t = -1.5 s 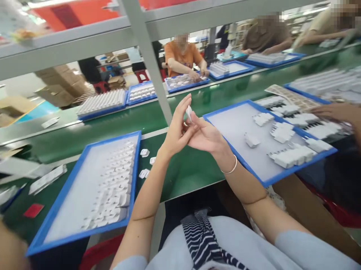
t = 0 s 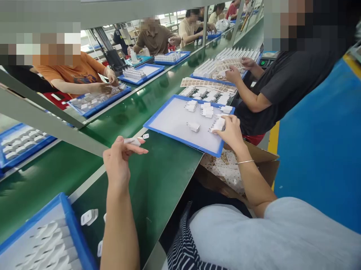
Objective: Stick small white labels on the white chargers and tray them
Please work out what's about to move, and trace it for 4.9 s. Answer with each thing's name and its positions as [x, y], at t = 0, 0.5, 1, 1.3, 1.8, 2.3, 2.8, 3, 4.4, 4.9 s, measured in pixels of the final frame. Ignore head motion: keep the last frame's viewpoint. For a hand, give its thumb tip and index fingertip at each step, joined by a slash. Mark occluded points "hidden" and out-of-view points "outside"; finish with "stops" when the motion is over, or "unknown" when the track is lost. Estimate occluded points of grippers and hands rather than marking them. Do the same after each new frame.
pair of white chargers: [217, 127] [217, 127] [217, 128] [217, 128] [212, 130] [174, 152] [127, 165] [85, 186] [13, 201] outside
stack of small white labels: [132, 141] [143, 140] [146, 141] [151, 142] [156, 140] [143, 142] [124, 145] [102, 148] [26, 172] [5, 182]
small white label: hidden hidden hidden hidden hidden hidden hidden hidden [89, 129] [65, 161]
left hand: [123, 136]/[142, 152] [137, 136]/[149, 153] [144, 139]/[153, 151] [149, 139]/[157, 151] [168, 147]/[170, 144] [176, 152]/[174, 136] [159, 153]/[144, 137] [142, 165]/[128, 142] [107, 170]/[76, 150] [99, 175]/[58, 157]
right hand: [212, 131]/[218, 119] [216, 134]/[225, 123] [214, 135]/[224, 122] [214, 135]/[223, 120] [209, 136]/[217, 125] [173, 159]/[169, 145] [163, 150]/[149, 139] [138, 135]/[136, 139] [100, 125]/[100, 131] [74, 160]/[54, 149]

